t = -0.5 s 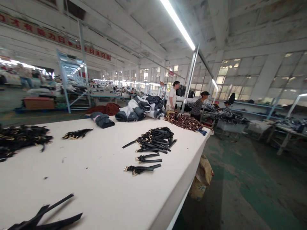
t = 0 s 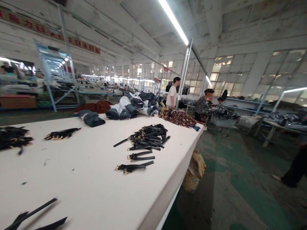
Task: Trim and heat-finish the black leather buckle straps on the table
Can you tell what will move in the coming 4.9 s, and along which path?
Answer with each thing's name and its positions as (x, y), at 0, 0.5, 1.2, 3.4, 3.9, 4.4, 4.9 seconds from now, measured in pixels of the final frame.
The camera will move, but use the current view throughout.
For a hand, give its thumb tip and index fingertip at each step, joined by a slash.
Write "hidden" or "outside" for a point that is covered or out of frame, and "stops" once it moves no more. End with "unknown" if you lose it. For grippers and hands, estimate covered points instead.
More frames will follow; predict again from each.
black leather strap with gold buckle: hidden outside outside (117, 214) (136, 167) (140, 166) (140, 166)

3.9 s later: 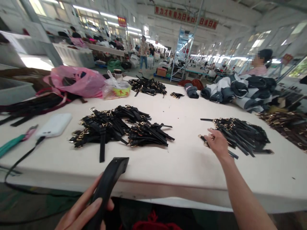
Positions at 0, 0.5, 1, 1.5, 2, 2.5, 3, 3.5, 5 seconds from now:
black handheld thread trimmer with hose: hidden (110, 191) (144, 182) (152, 176) (152, 175) (148, 171) (132, 166) (112, 179) (121, 201)
black leather strap with gold buckle: (220, 144) (225, 149) stops
black leather strap with gold buckle: hidden (156, 146) (155, 149) (157, 148) (158, 146) hidden hidden hidden (159, 169)
right hand: (198, 137)/(200, 133) (168, 150)/(168, 154) (165, 161)/(163, 163) (169, 160)/(167, 163) (169, 157)/(168, 161) (164, 149)/(162, 145) (150, 140)/(149, 142) (145, 152)/(143, 153) (153, 172)/(151, 172)

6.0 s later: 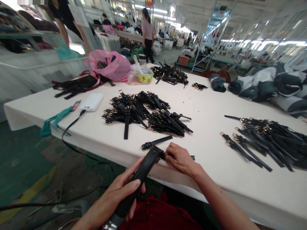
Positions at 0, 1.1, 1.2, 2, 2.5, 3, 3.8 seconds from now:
black handheld thread trimmer with hose: (141, 174) (141, 173) (141, 173) (143, 168) (142, 170) (142, 169) (146, 167)
left hand: (141, 178)/(142, 159) (141, 178)/(142, 159) (139, 179)/(140, 160) (144, 173)/(143, 155) (143, 174)/(142, 157) (146, 171)/(143, 154) (154, 163)/(151, 146)
right hand: (168, 157)/(167, 159) (164, 150)/(164, 153) stops

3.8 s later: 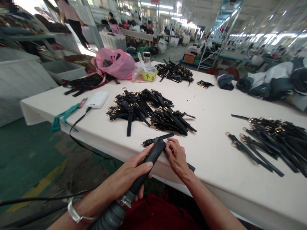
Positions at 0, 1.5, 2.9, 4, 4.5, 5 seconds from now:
black handheld thread trimmer with hose: (146, 165) (145, 166) (148, 165) (154, 175) (157, 171) (157, 164)
left hand: (154, 162)/(152, 145) (151, 161)/(150, 145) (152, 164)/(151, 147) (156, 183)/(155, 162) (162, 176)/(159, 157) (163, 164)/(159, 146)
right hand: (167, 148)/(166, 151) (168, 154)/(171, 152) (170, 150)/(169, 152) (173, 148)/(171, 151) (174, 147)/(173, 151) (180, 144)/(176, 147)

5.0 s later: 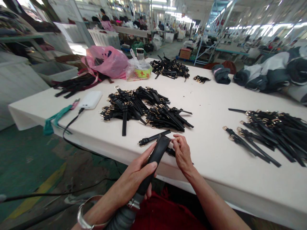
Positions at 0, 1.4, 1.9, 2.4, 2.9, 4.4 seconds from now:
black handheld thread trimmer with hose: (153, 162) (140, 170) (152, 172) (153, 166) (157, 161) (146, 168)
black leather strap with gold buckle: (175, 154) (171, 152) (173, 152) (174, 151) (175, 151) (182, 161)
left hand: (158, 162)/(154, 144) (143, 172)/(143, 153) (156, 178)/(154, 157) (157, 170)/(154, 152) (163, 160)/(158, 145) (148, 172)/(150, 153)
right hand: (176, 140)/(173, 144) (169, 143)/(168, 147) (169, 143)/(168, 147) (171, 142)/(170, 147) (176, 137)/(173, 143) (179, 163)/(179, 158)

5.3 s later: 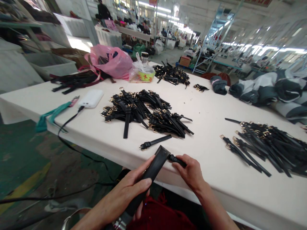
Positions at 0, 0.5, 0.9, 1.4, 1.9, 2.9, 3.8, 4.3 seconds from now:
black handheld thread trimmer with hose: (150, 174) (110, 171) (114, 175) (125, 170) (123, 159) (129, 148) (133, 148) (138, 142)
black leather strap with gold buckle: (182, 164) (214, 158) (244, 153) stops
black leather strap with gold buckle: (156, 141) (156, 141) (155, 145) (159, 150) (159, 151) (155, 158) (159, 160) (158, 157)
left hand: (152, 178)/(153, 158) (110, 176)/(112, 155) (114, 179)/(117, 158) (126, 173)/(127, 155) (127, 159)/(126, 145) (135, 154)/(138, 135) (141, 156)/(144, 134) (143, 153)/(140, 128)

